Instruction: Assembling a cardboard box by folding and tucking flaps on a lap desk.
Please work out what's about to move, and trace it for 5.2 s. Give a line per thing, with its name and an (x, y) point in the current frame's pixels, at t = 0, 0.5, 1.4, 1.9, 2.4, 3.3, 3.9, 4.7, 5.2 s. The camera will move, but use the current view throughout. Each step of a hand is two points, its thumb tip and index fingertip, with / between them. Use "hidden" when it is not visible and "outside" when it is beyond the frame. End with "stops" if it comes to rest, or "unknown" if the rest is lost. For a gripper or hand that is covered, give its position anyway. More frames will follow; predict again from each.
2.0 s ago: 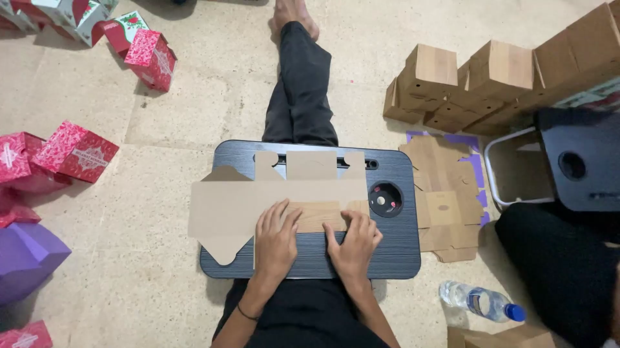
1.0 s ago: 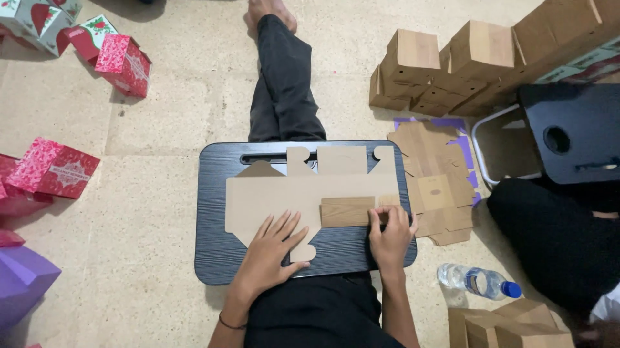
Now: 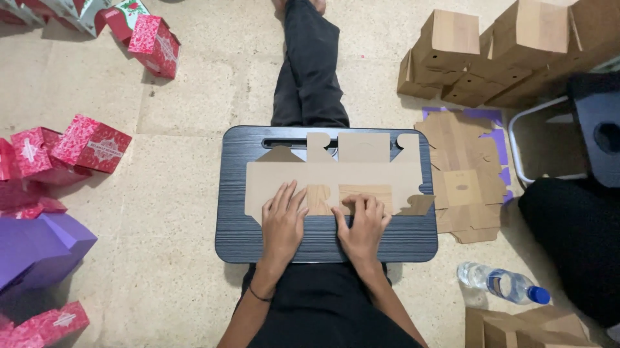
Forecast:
brown wood-grain cardboard box: (336, 187) (342, 186) (341, 182) (344, 179) (348, 180) (311, 209) (366, 179) (365, 184) (366, 184)
left hand: (307, 209)/(306, 190) (282, 220)/(287, 215) (271, 206)/(245, 182) (266, 208)/(268, 184) (275, 200)/(269, 190) (223, 189)/(233, 184) (297, 237)/(318, 216) (298, 213)/(289, 212) (299, 206)/(280, 190)
right hand: (334, 209)/(346, 206) (344, 214)/(330, 214) (302, 207)/(317, 205) (303, 206)/(316, 204) (304, 205)/(317, 203) (357, 210)/(363, 174) (388, 199)/(400, 191) (335, 230)/(337, 224) (305, 213)/(320, 205)

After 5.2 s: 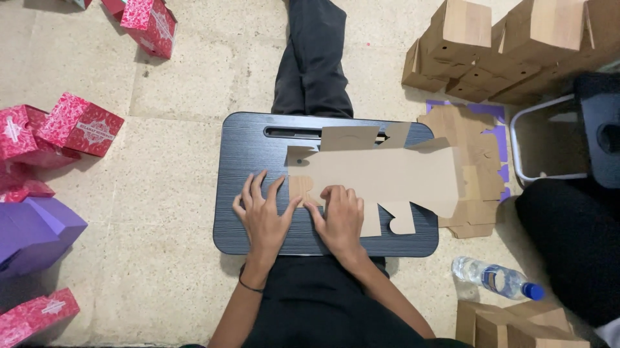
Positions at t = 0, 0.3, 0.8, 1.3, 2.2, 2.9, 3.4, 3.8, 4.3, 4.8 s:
brown wood-grain cardboard box: (371, 178) (371, 177) (371, 177) (350, 183) (346, 175) (346, 177) (322, 183) (299, 180) (301, 177) (299, 174)
left hand: (302, 198)/(283, 181) (300, 196)/(285, 180) (300, 215)/(319, 204) (289, 212)/(294, 202) (306, 199)/(287, 199) (303, 200)/(291, 180) (270, 201)/(268, 206) (247, 196)/(237, 188) (280, 214)/(300, 194) (309, 204)/(301, 202)
right hand: (307, 205)/(322, 198) (318, 201)/(329, 198) (371, 223)/(357, 208) (341, 246)/(335, 219) (330, 203)/(356, 175) (353, 209)/(363, 191) (389, 250)/(362, 224) (346, 225)/(339, 213) (332, 241)/(325, 218) (332, 207)/(334, 207)

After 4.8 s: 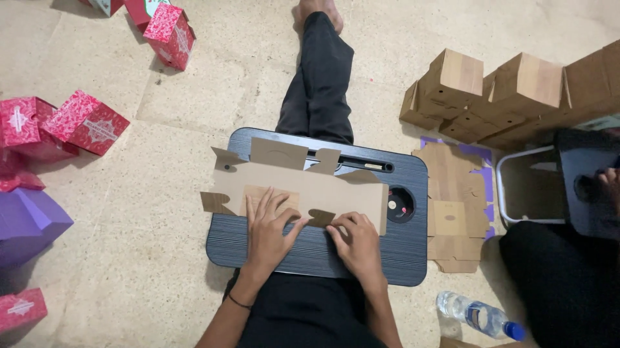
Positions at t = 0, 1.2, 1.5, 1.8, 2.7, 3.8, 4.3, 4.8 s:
brown wood-grain cardboard box: (300, 190) (291, 190) (290, 189) (288, 190) (281, 191) (283, 191) (282, 189) (286, 195)
left hand: (307, 221)/(299, 218) (290, 218)/(293, 213) (294, 227)/(303, 224) (322, 224)/(302, 223) (323, 223)/(300, 205) (324, 220)/(307, 218) (323, 219)/(304, 217) (304, 237)/(294, 216)
right hand: (329, 226)/(331, 226) (329, 261)/(337, 235) (341, 237)/(344, 227) (338, 230)/(351, 214) (357, 224)/(385, 203) (337, 220)/(369, 194) (333, 256)/(364, 230) (364, 230)/(372, 221)

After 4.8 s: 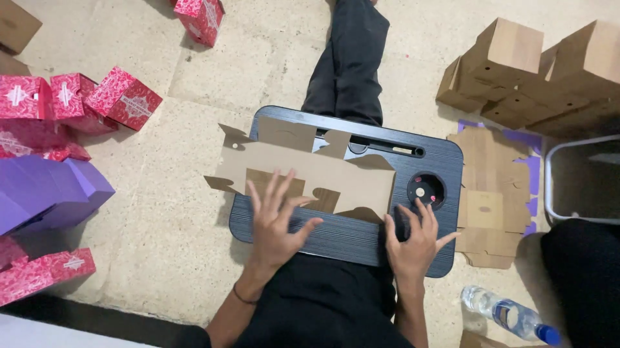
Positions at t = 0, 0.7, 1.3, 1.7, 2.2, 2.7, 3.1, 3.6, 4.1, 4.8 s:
brown wood-grain cardboard box: (308, 177) (308, 175) (274, 177) (279, 151) (346, 149) (348, 150) (315, 171) (312, 182) (312, 180) (326, 169)
left hand: (324, 221)/(315, 198) (225, 146)/(224, 119) (192, 169)/(188, 172) (279, 209)/(274, 210) (342, 250)/(354, 228) (299, 182)/(294, 155) (321, 199)/(318, 199) (334, 209)/(331, 210) (336, 211)/(336, 214) (302, 215)/(304, 210)
right hand: (387, 217)/(396, 209) (414, 216)/(414, 215) (431, 211)/(428, 212) (410, 216)/(406, 215) (354, 232)/(373, 208) (352, 220)/(353, 215) (377, 238)/(368, 237) (369, 216)/(372, 214) (366, 217)/(364, 214) (385, 213)/(384, 210)

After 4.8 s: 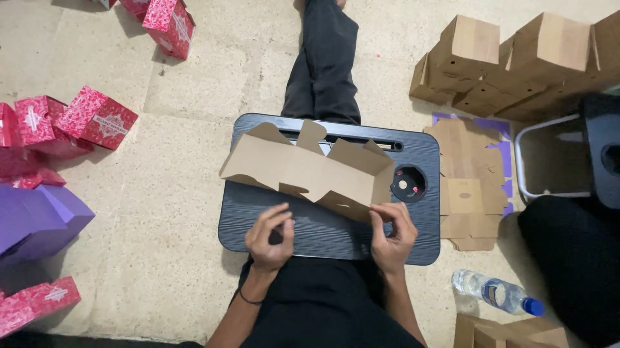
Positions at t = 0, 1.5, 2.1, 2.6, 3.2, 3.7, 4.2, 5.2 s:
brown wood-grain cardboard box: (310, 172) (321, 163) (302, 161) (330, 172) (353, 183) (360, 187) (355, 184) (354, 190)
left hand: (290, 219)/(292, 214) (343, 239)/(342, 218) (303, 234)/(289, 185) (303, 212)/(304, 212) (318, 207)/(317, 207) (325, 209)/(325, 211) (325, 207)/(321, 210) (317, 209)/(321, 204)
right hand: (370, 209)/(370, 206) (339, 228)/(335, 227) (356, 223)/(349, 221) (327, 209)/(324, 210) (360, 209)/(360, 209) (356, 207)/(353, 205) (339, 228)/(344, 203) (344, 229)/(340, 211)

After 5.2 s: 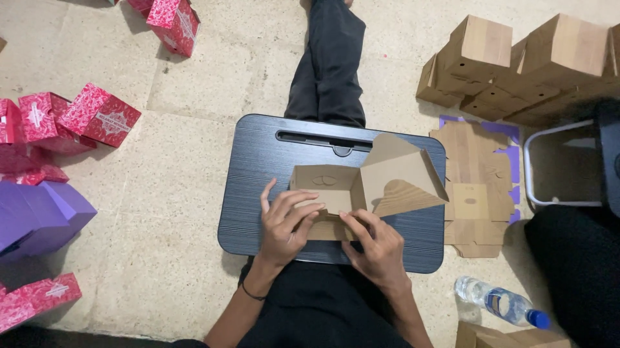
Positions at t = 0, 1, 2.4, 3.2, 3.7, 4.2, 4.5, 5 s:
brown wood-grain cardboard box: (356, 193) (354, 173) (349, 201) (343, 203) (295, 185) (131, 196) (150, 223) (144, 231)
left hand: (319, 212)/(323, 207) (292, 180)/(302, 177) (323, 231)/(326, 224) (314, 239)/(322, 168) (280, 226)/(261, 161) (165, 211)/(109, 225) (176, 236)/(132, 238) (181, 221)/(150, 204)
right hand: (345, 232)/(343, 214) (423, 193)/(427, 176) (375, 234)/(374, 223) (382, 228)/(386, 211) (373, 225)/(380, 204) (368, 218)/(372, 201) stops

